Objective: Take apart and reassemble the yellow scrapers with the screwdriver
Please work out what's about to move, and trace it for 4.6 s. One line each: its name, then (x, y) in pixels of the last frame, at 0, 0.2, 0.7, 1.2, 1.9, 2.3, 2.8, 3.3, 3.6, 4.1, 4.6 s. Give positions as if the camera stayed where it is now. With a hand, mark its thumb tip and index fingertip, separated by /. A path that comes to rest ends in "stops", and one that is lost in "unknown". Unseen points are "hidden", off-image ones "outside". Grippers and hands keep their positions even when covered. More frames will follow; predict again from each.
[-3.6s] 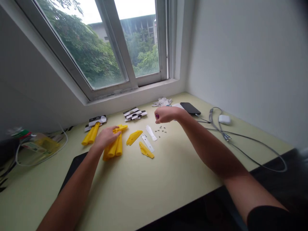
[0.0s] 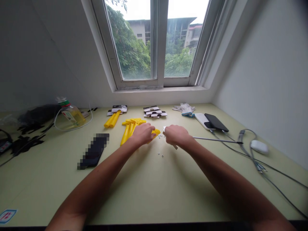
purple-handled screwdriver: (198, 138) (204, 137) (203, 137) (212, 138) (221, 137) (198, 124) (199, 114) (208, 147) (203, 141) (198, 137) hidden
yellow scraper with T-shaped handle: (116, 119) (116, 119) (116, 119) (116, 119) (116, 119) (116, 119) (116, 119) (116, 119) (117, 118) (118, 116) (149, 127)
metal scraper blade: (172, 142) (172, 135) stops
black and white cardboard sleeve: (120, 108) (120, 108) (120, 108) (120, 108) (120, 108) (120, 108) (120, 108) (120, 108) (121, 109) (120, 109) (150, 109)
small metal nuts: (161, 155) (161, 155) (161, 155) (160, 159) hidden hidden (160, 138) (160, 138) (160, 138) (160, 138) hidden
left hand: (156, 134)/(154, 133) (156, 136)/(153, 134) (151, 134)/(149, 134) (161, 159)/(163, 155) (159, 145)/(161, 149) (159, 138)/(162, 142) (151, 117)/(152, 120) unknown
right hand: (169, 139)/(167, 137) (173, 132)/(172, 130) (172, 135)/(171, 133) (170, 131)/(173, 133) (172, 128)/(173, 128) (175, 114)/(177, 117) (190, 113)/(188, 112) (206, 151)/(195, 144) (202, 156)/(191, 146) (198, 147)/(193, 145) (167, 110)/(165, 111)

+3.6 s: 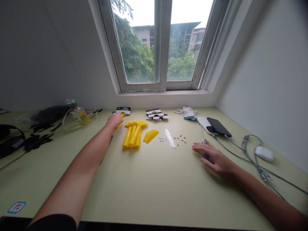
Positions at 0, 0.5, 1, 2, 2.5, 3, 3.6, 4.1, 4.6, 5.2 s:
purple-handled screwdriver: (204, 144) (199, 140) hidden hidden hidden hidden (203, 144) stops
yellow scraper with T-shaped handle: (120, 119) (120, 118) (149, 129) (150, 139) (151, 135) (161, 121) (183, 111) (188, 108) (178, 115) (136, 144)
black and white cardboard sleeve: (124, 111) (123, 111) (152, 112) (152, 121) (155, 116) (165, 131) (171, 142) (155, 110) (153, 111) (153, 111)
metal scraper blade: hidden hidden hidden hidden hidden (162, 106) (188, 90) (195, 88) (179, 93) (173, 129)
left hand: (124, 121)/(120, 119) (127, 120)/(122, 118) (154, 128)/(147, 127) (162, 139)/(154, 140) (149, 123)/(146, 121) (157, 132)/(159, 133) (163, 146)/(166, 147) (155, 108)/(152, 106) (155, 107)/(153, 110) (149, 144)/(147, 145)
right hand: (203, 159)/(192, 150) (198, 150)/(194, 149) (168, 113)/(166, 114) (165, 116)/(168, 122) (167, 113)/(171, 119) (172, 110)/(176, 116) (198, 93)/(197, 97) (205, 90)/(203, 96) (189, 96)/(188, 101) (208, 152)/(212, 152)

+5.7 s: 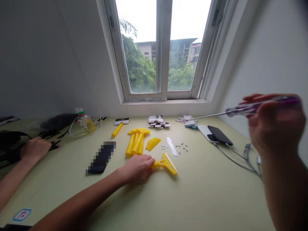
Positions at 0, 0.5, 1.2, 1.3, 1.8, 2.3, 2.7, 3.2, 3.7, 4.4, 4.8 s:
purple-handled screwdriver: (241, 110) (175, 135) (174, 136) (173, 136) (174, 138) (174, 136) (172, 135) (167, 134) (174, 136) (173, 133) (167, 135)
yellow scraper with T-shaped handle: (157, 164) (164, 164) (164, 165) (164, 166) (164, 166) (165, 166) (164, 166) (164, 166) (164, 167) (161, 165) (162, 164)
left hand: (152, 170)/(152, 167) (159, 171)/(167, 163) (158, 171)/(167, 164) (159, 171)/(167, 164) (159, 172)/(167, 165) (159, 171)/(167, 165) (159, 170)/(167, 164) (159, 171)/(166, 165) (158, 171)/(167, 164) (171, 153)/(174, 154) (171, 152)/(170, 155)
right hand: (237, 109)/(227, 116) (184, 109)/(185, 120) (183, 110)/(184, 121) (182, 111)/(183, 121) (182, 112)/(183, 123) (180, 109)/(179, 120) (171, 121)/(178, 122) (169, 125)/(171, 123) (171, 117)/(170, 115) (168, 108)/(168, 110) (163, 121)/(164, 118)

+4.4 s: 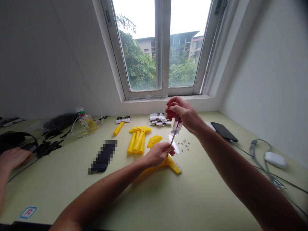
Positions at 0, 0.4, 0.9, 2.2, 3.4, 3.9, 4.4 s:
purple-handled screwdriver: (175, 131) (170, 133) (172, 131) (171, 131) (172, 137) (178, 136) hidden
left hand: (173, 151)/(176, 152) (173, 150)/(172, 153) (173, 151)/(173, 153) (174, 154)/(175, 152) (164, 171)/(169, 168) (162, 169)/(167, 164) (161, 169)/(166, 164)
right hand: (170, 105)/(170, 107) (165, 118)/(166, 115) (168, 115)/(175, 116) (170, 118)/(165, 112) (173, 126)/(171, 122) (179, 123)/(182, 121) unknown

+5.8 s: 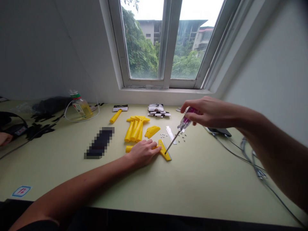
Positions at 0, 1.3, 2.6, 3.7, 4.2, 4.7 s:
purple-handled screwdriver: (180, 130) (181, 129) (175, 130) (175, 129) (176, 124) (194, 122)
right hand: (184, 117)/(185, 118) (181, 116)/(175, 110) (174, 115)/(169, 114) (174, 123)/(164, 116) (177, 109)/(178, 103) (190, 100)/(195, 106)

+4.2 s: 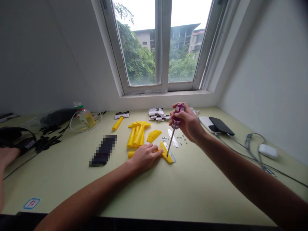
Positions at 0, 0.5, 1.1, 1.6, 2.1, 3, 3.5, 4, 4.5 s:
purple-handled screwdriver: (174, 128) (190, 125) (171, 139) (206, 143) (205, 143) (200, 137) (168, 143) (173, 135) (173, 125)
yellow scraper with T-shaped handle: (160, 152) (159, 151) (158, 149) (157, 147) (155, 145) stops
metal scraper blade: (170, 153) (172, 156) (172, 156) (172, 156) (172, 154) (173, 158) (174, 163) (175, 153) (173, 140)
left hand: (159, 156)/(163, 152) (155, 155)/(162, 150) (153, 152)/(162, 148) (152, 151)/(160, 146) stops
right hand: (174, 114)/(174, 108) (183, 105)/(190, 110) (173, 147)/(171, 144) (174, 155)/(171, 146) (176, 164)/(166, 146) (175, 161)/(165, 144) (173, 158)/(172, 148) (174, 147)/(173, 138) (172, 135)/(171, 128)

